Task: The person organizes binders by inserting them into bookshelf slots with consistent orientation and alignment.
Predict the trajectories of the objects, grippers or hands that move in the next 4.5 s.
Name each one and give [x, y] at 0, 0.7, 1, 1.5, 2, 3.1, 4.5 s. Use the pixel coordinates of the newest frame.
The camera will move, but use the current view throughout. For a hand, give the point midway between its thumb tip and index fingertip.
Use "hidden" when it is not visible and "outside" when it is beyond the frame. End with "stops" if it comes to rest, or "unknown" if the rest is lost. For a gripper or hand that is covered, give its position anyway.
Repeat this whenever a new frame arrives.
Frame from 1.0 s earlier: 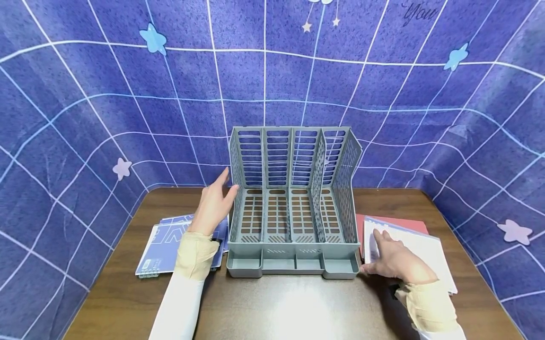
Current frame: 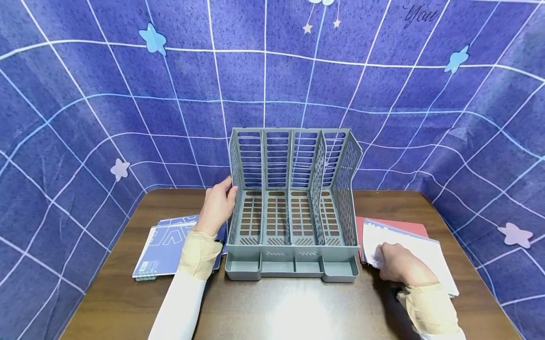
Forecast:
white spiral notebook: [412, 251] [403, 239] [396, 239] [392, 221] hidden [389, 192] [337, 196]
right hand: [378, 267] [386, 259] [389, 255] [399, 238] unknown

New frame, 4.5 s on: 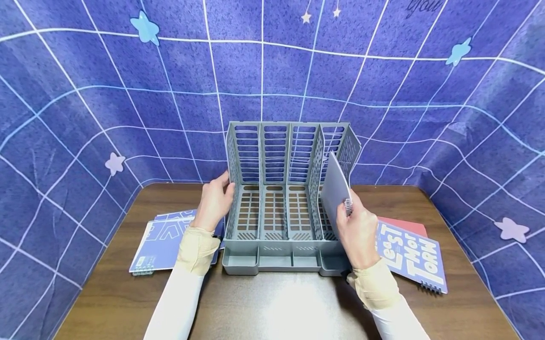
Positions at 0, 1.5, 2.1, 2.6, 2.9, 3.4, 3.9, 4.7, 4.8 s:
white spiral notebook: [335, 192] [324, 189] stops
right hand: [340, 196] [316, 202] [325, 199] [377, 187] [396, 185] [394, 196] [373, 221] [365, 251] [366, 251]

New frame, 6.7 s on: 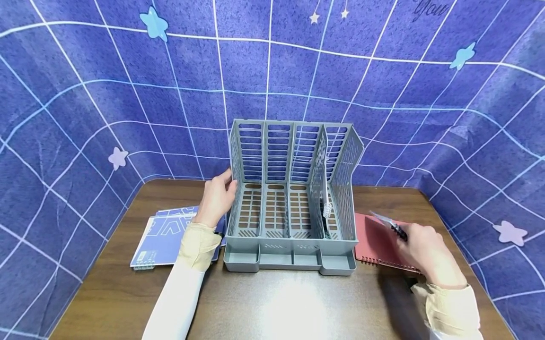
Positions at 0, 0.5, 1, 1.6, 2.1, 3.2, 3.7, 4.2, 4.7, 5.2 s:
blue notebook with bold white lettering and black rings: [387, 223] [400, 210] [405, 216] [406, 200] [397, 192] [354, 179] [340, 184] [336, 187] [334, 189] [331, 190]
right hand: [393, 238] [411, 227] [417, 216] [419, 212] [413, 212] [361, 194] [341, 199] [334, 203] [329, 208] [324, 207]

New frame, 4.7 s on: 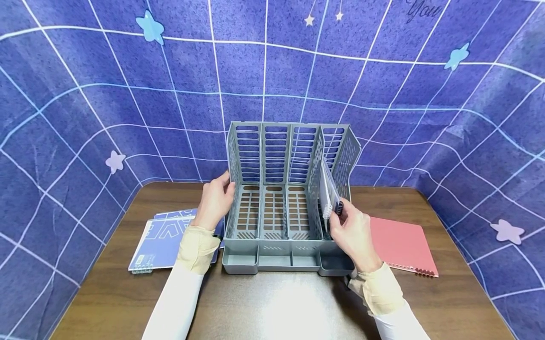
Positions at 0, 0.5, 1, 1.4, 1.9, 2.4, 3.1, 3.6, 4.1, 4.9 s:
right hand: [327, 209] [322, 207] [323, 208] [329, 203] [363, 196] [374, 208] [361, 235] [353, 250] [353, 256] [366, 248]

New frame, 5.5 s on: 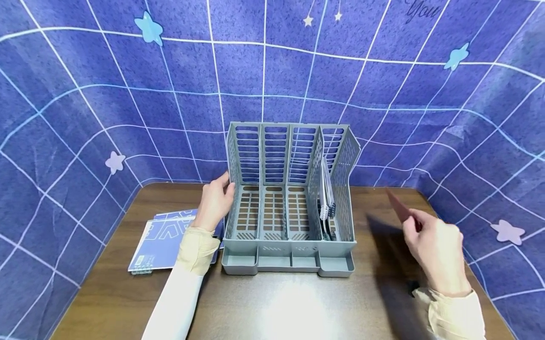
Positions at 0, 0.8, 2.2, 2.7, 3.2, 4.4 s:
red spiral notebook: [399, 210] [402, 203] [358, 182] [341, 191] [335, 192] [327, 190]
right hand: [403, 216] [433, 201] [383, 189] [353, 192] [338, 197] [322, 200]

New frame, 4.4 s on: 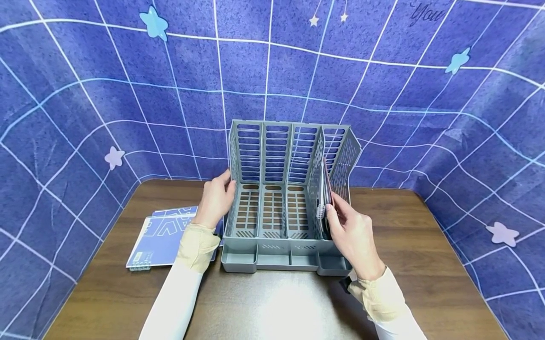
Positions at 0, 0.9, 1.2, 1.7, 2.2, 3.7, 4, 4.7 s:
blue notebook with outline lettering and teal rings: [164, 240] [164, 240] [164, 240] [164, 240] [164, 240] [164, 240] [179, 240] [179, 238]
left hand: [229, 179] [231, 177] [226, 170] [221, 174] [202, 202] [196, 255] [195, 253] [191, 244]
right hand: [323, 199] [352, 197] [367, 202] [362, 216] [354, 232] [330, 256] stops

